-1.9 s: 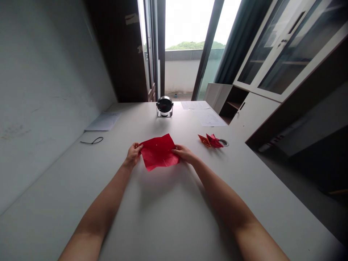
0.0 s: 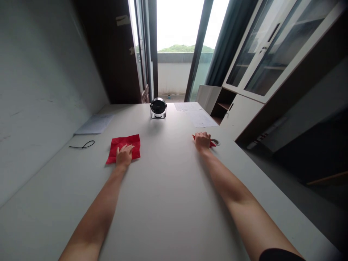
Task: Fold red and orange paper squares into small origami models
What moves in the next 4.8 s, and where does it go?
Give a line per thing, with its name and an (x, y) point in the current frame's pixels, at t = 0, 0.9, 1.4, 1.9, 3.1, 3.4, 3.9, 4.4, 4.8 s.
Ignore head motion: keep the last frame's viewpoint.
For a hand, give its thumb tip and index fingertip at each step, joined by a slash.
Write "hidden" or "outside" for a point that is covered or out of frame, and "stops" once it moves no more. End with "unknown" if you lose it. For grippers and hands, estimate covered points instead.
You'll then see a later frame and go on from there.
orange paper square: (194, 138) (192, 139) (157, 155) (154, 154) (155, 156) (152, 146) (153, 146) (160, 144) (159, 146)
left hand: (134, 151)/(136, 147) (143, 154)/(145, 148) (156, 156)/(155, 154) (151, 152)/(153, 154) unknown
right hand: (197, 137)/(197, 138) (193, 137)/(193, 138) (157, 150)/(158, 151) (162, 149)/(162, 150) (158, 156)/(156, 156) (163, 150)/(163, 152) (169, 146)/(169, 147) (163, 149)/(161, 148) (163, 149)/(160, 148)

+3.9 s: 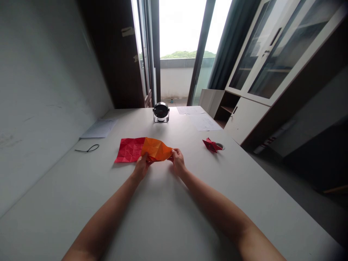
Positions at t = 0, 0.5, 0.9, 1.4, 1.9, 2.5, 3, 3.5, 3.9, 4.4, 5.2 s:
orange paper square: (156, 150) (163, 149) (162, 150) (162, 150) (164, 150) (162, 155) (160, 150) (132, 151) stops
red paper square: (210, 146) (210, 146) (210, 146) (210, 146) (210, 146) (210, 146) (210, 146) (210, 146) (210, 146) (209, 144) (160, 163)
left hand: (148, 152)/(149, 152) (149, 155)/(146, 153) (155, 159)/(156, 157) (156, 160)/(157, 159) (147, 154)/(148, 153) (140, 153)/(143, 153) (143, 152)/(144, 151) (119, 152)/(117, 149) (139, 157)/(137, 151) (140, 154)/(140, 148) (157, 163)/(158, 163)
right hand: (172, 150)/(172, 152) (166, 153)/(165, 153) (166, 154)/(163, 152) (166, 154)/(163, 153) (170, 150)/(169, 150) (172, 148)/(170, 147) (173, 149)/(172, 150) (174, 148)/(174, 149) (183, 143)/(182, 144) (213, 148)/(213, 145) (165, 161)/(163, 162)

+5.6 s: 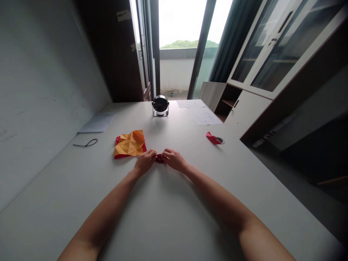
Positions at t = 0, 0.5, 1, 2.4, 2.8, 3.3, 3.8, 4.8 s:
red paper square: (159, 158) (155, 157) (156, 157) (159, 150) (161, 152) (161, 150) (161, 146) (162, 145)
left hand: (156, 157)/(157, 158) (153, 150)/(154, 154) unknown
right hand: (163, 158)/(162, 158) (161, 160)/(160, 159) (162, 159)/(160, 159) (171, 147)/(170, 148) (168, 150)/(167, 151) (174, 145)/(173, 146) (176, 143)/(176, 145) (167, 152)/(165, 153)

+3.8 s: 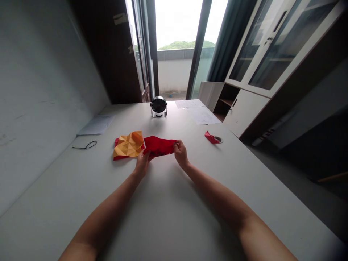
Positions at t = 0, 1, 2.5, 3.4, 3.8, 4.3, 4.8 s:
red paper square: (160, 146) (161, 146) (160, 145) (164, 145) (163, 143) (160, 147) (132, 141)
left hand: (150, 150)/(151, 148) (155, 155)/(156, 155) (154, 155)/(156, 154) (145, 149)/(146, 151) (147, 150)/(145, 150) (149, 150)/(146, 149) (119, 146)/(115, 144)
right hand: (174, 143)/(174, 146) (166, 152)/(164, 154) (167, 154)/(166, 157) (172, 147)/(171, 147) (175, 142)/(175, 140) (173, 144)/(172, 143) (173, 144)/(174, 146)

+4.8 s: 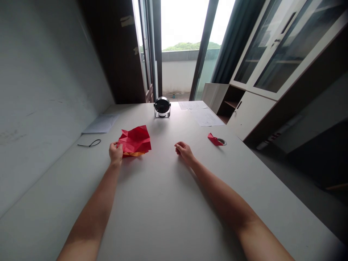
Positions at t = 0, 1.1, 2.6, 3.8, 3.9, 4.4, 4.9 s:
red paper square: (214, 139) (214, 139) (164, 157) (159, 150) (159, 149) (157, 152) (160, 152)
left hand: (122, 145)/(119, 143) (139, 152)/(136, 145) (162, 162)/(161, 163) (154, 154)/(153, 156) (153, 153)/(152, 155) (153, 156)/(153, 156) (154, 156)/(155, 157)
right hand: (176, 145)/(177, 147) (216, 143)/(218, 141) (166, 155)/(167, 158) (170, 148)/(166, 147) (171, 148)/(168, 148) (152, 170)/(153, 174) (164, 154)/(163, 155)

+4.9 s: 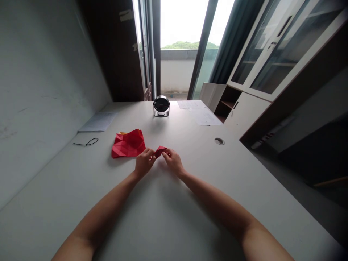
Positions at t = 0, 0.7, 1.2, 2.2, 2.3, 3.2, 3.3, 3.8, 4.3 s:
right hand: (164, 153)/(163, 154) (163, 156)/(161, 157) (164, 158)/(161, 158) (178, 145)/(177, 147) (177, 146)/(177, 148) (172, 147)/(172, 146) (172, 148)/(171, 145) (170, 150)/(170, 151) (167, 152)/(168, 151)

